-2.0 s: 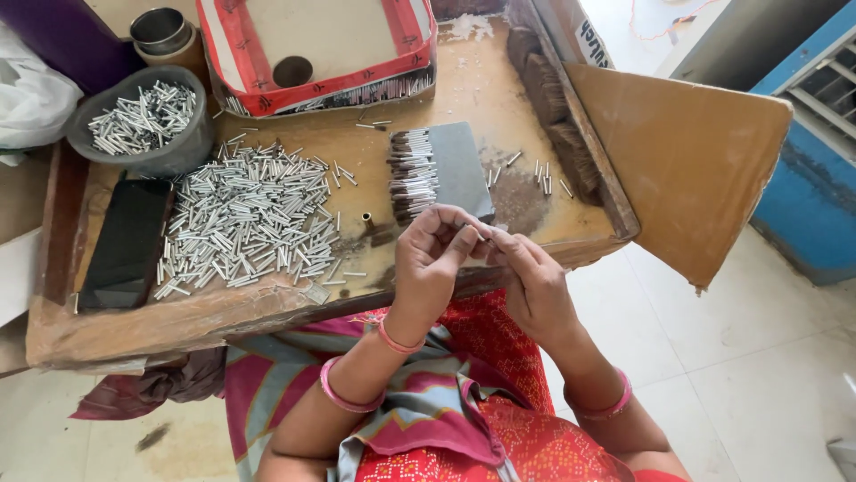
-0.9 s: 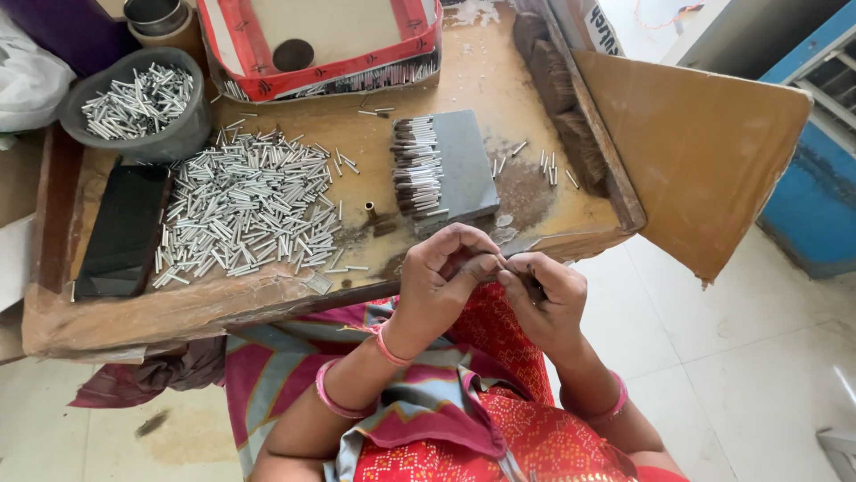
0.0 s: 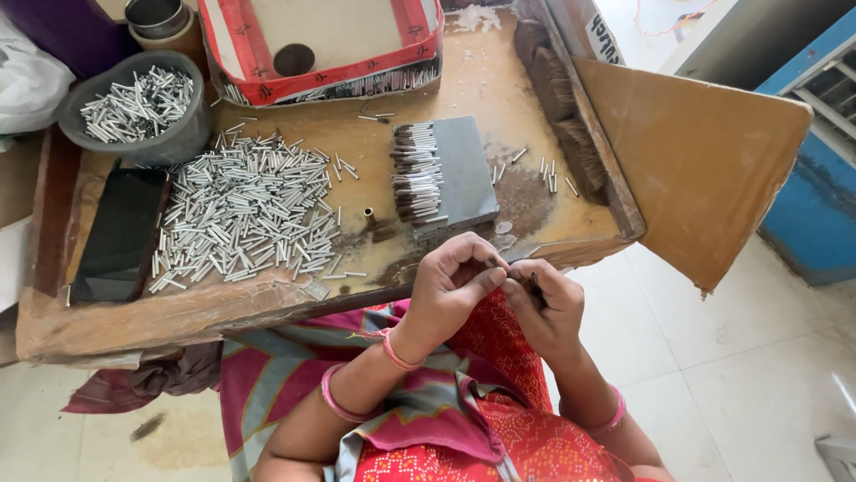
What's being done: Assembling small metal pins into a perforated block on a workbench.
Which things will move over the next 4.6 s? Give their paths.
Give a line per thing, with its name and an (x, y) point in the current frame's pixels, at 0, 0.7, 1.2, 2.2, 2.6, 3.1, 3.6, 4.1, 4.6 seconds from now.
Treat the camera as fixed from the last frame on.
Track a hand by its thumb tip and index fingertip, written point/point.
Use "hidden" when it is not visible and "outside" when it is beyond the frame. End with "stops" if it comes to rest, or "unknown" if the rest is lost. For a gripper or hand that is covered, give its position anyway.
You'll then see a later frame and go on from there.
small silver metal tube: (507, 270) (502, 236) hidden hidden hidden hidden hidden hidden hidden
small silver metal tube: hidden hidden (540, 197) (518, 257) (518, 245) (508, 258) (523, 271) stops
tuft of dark brown bristles: (532, 289) hidden hidden (554, 255) (549, 272) (542, 295) (547, 293) stops
left hand: (501, 273)/(496, 268) (483, 239)/(488, 232) (435, 178)/(434, 171) (509, 244)/(510, 237) (507, 240)/(509, 234) (509, 260)/(506, 252) (508, 276)/(515, 265) (508, 260)/(505, 254) (514, 272)/(514, 266)
right hand: (509, 278)/(512, 275) (538, 223)/(538, 226) (535, 208)/(549, 207) (531, 238)/(530, 233) (527, 258)/(521, 253) (522, 268)/(522, 232) (519, 275)/(522, 264) (522, 276)/(529, 275) (524, 285)/(521, 284)

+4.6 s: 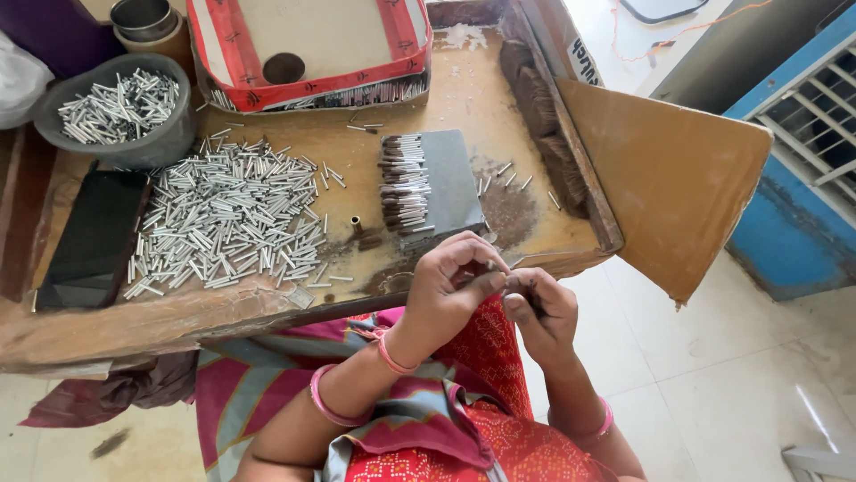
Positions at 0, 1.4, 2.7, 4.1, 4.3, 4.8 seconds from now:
small silver metal tube: (507, 277) (512, 283) (411, 179) hidden hidden hidden
thin black stick with white tip: hidden hidden (638, 205) (552, 276) (559, 281) (545, 282)
left hand: (501, 278)/(501, 272) (507, 276)/(500, 274) (416, 184)/(411, 173) (507, 267)/(509, 258) (503, 261)/(512, 247) (498, 263)/(508, 249)
right hand: (509, 291)/(507, 290) (515, 290)/(519, 293) (552, 225)/(553, 225) (566, 286)/(561, 275) (581, 293)/(566, 285) (573, 293)/(556, 287)

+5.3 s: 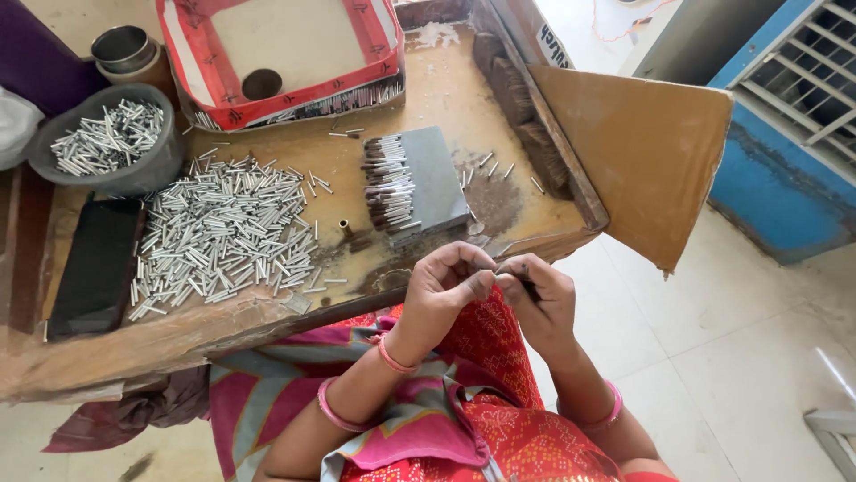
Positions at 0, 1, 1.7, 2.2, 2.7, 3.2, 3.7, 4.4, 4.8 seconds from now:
small silver metal tube: (496, 273) (475, 281) (490, 285) (468, 278) (478, 284) (482, 285) hidden hidden hidden
small silver metal tube: hidden hidden hidden hidden hidden hidden (477, 219) (466, 243) (458, 255)
tuft of dark brown bristles: (528, 287) (507, 311) (518, 306) (513, 307) (509, 307) (506, 304) hidden hidden (500, 300)
left hand: (487, 276)/(487, 269) (474, 277)/(469, 275) (476, 278)/(477, 276) (457, 266)/(463, 274) (475, 281)/(467, 282) (473, 281)/(467, 277) (394, 176)/(392, 172) (458, 235)/(459, 236) (459, 251)/(455, 250)
right hand: (500, 278)/(501, 277) (485, 289)/(486, 246) (494, 292)/(501, 290) (480, 308)/(487, 304) (480, 296)/(485, 290) (483, 291)/(486, 287) (477, 224)/(483, 219) (493, 263)/(475, 236) (480, 271)/(467, 231)

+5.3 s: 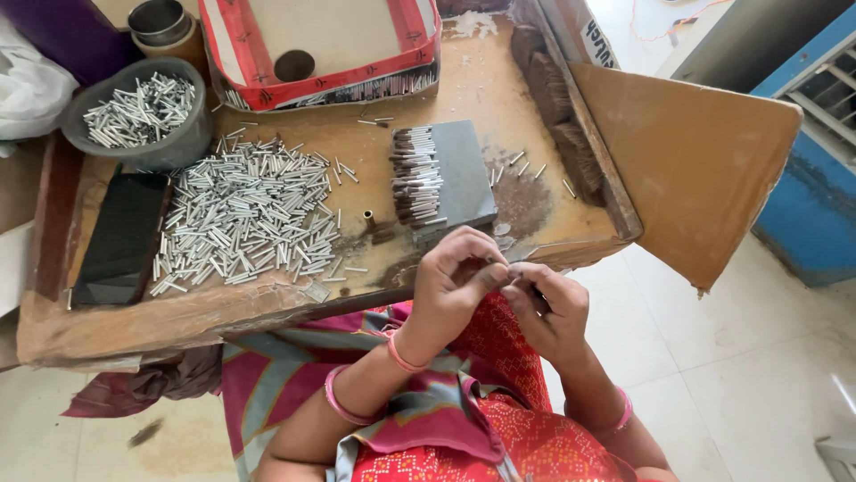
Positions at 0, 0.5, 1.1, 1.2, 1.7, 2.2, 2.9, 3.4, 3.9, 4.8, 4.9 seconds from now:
small silver metal tube: (512, 273) (513, 283) (518, 282) (516, 287) (516, 295) (492, 231) hidden hidden hidden hidden hidden
small silver metal tube: hidden hidden hidden hidden hidden hidden (510, 224) (521, 247) (512, 262) stops
tuft of dark brown bristles: (538, 299) (540, 307) (544, 302) (544, 308) (541, 312) (541, 280) (541, 239) (544, 262) (549, 274) hidden hidden
left hand: (497, 264)/(494, 262) (505, 286)/(509, 280) (509, 279)/(508, 274) (512, 287)/(508, 281) (508, 289)/(503, 284) (476, 233)/(478, 227) (429, 175)/(431, 164) (512, 254)/(513, 241) (508, 267)/(512, 255) (499, 259)/(502, 251) (499, 261)/(502, 253)
right hand: (512, 284)/(511, 269) (514, 292)/(521, 287) (516, 288)/(524, 285) (518, 293)/(523, 289) (520, 301)/(525, 299) (540, 201)/(542, 204) (516, 231)/(523, 225) (516, 250)/(524, 246) (525, 263)/(527, 260) (527, 278)/(514, 251) (524, 277)/(518, 248)

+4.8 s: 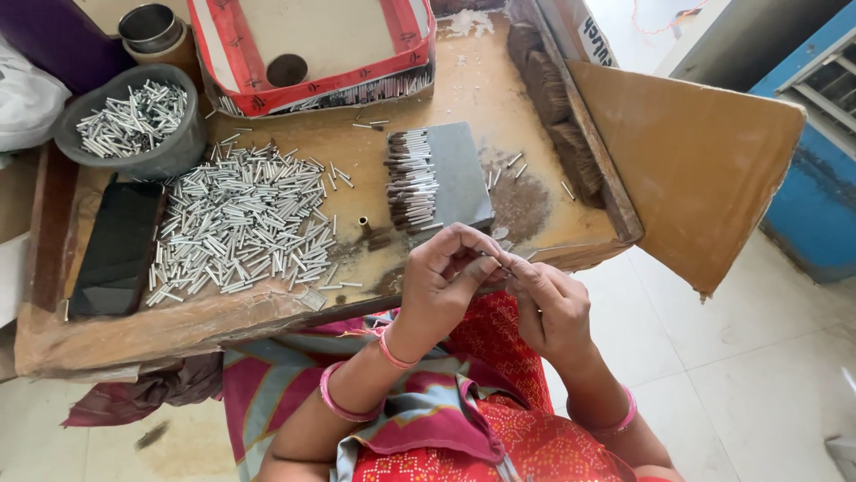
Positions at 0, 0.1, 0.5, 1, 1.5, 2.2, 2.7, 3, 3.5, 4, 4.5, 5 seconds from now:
small silver metal tube: (503, 264) (502, 267) (480, 254) (505, 279) (509, 284) (516, 286) (493, 237) hidden hidden hidden hidden hidden
small silver metal tube: hidden hidden hidden hidden hidden hidden hidden (523, 173) (511, 243) (517, 256) (505, 252) (499, 263)
tuft of dark brown bristles: hidden hidden hidden (538, 311) (541, 307) (543, 305) (543, 285) (543, 274) (543, 254) (554, 272) (546, 286) (538, 301)
left hand: (491, 260)/(493, 252) (491, 262)/(493, 254) (481, 253)/(482, 249) (504, 282)/(506, 279) (500, 274)/(496, 271) (511, 281)/(501, 276) (481, 241)/(479, 234) (421, 171)/(421, 166) (506, 243)/(501, 229) (505, 261)/(507, 250) (499, 246)/(495, 242) (496, 257)/(493, 252)
right hand: (520, 278)/(506, 251) (517, 278)/(510, 249) (511, 279)/(508, 249) (507, 295)/(516, 295) (511, 288)/(521, 289) (516, 287)/(523, 285) (536, 224)/(534, 226) (528, 180)/(532, 179) (516, 242)/(522, 239) (526, 258)/(529, 257) (525, 266)/(514, 242) (514, 277)/(510, 241)

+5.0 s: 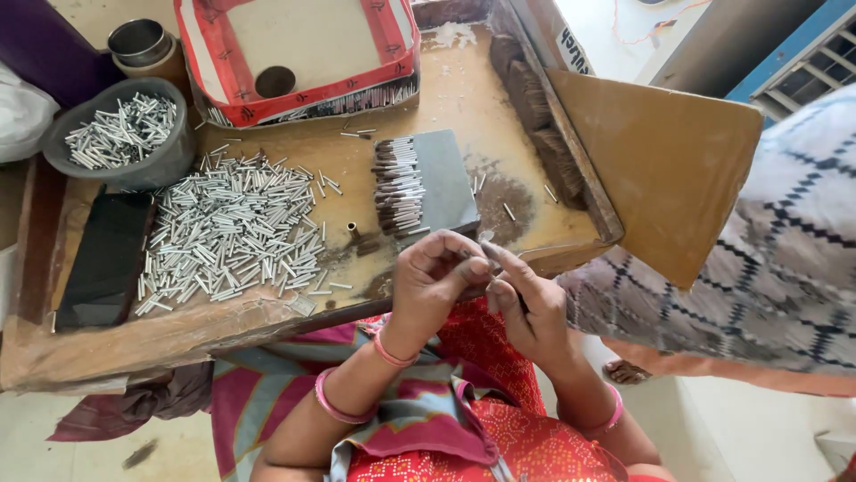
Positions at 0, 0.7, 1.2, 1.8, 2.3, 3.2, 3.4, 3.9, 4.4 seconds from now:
small silver metal tube: (483, 266) (493, 272) (497, 277) (491, 264) hidden hidden hidden hidden hidden
small silver metal tube: (508, 212) (508, 212) (508, 212) (508, 212) (507, 216) (479, 244) (481, 243) (498, 267) (492, 268)
tuft of dark brown bristles: (522, 303) (524, 293) (527, 296) (531, 278) (519, 230) hidden hidden (529, 288) (523, 293)
left hand: (480, 261)/(476, 256) (479, 263)/(479, 261) (489, 279)/(483, 273) (480, 265)/(476, 256) (403, 178)/(402, 171) (469, 237)/(471, 236) (474, 242)/(473, 241) (482, 264)/(484, 257) (481, 262)/(480, 262)
right hand: (498, 280)/(492, 245) (499, 280)/(506, 279) (498, 284)/(502, 280) (508, 259)/(506, 263) (507, 219)/(516, 208) (494, 261)/(486, 234) (492, 258)/(488, 219) (503, 274)/(499, 264) (499, 277)/(505, 276)

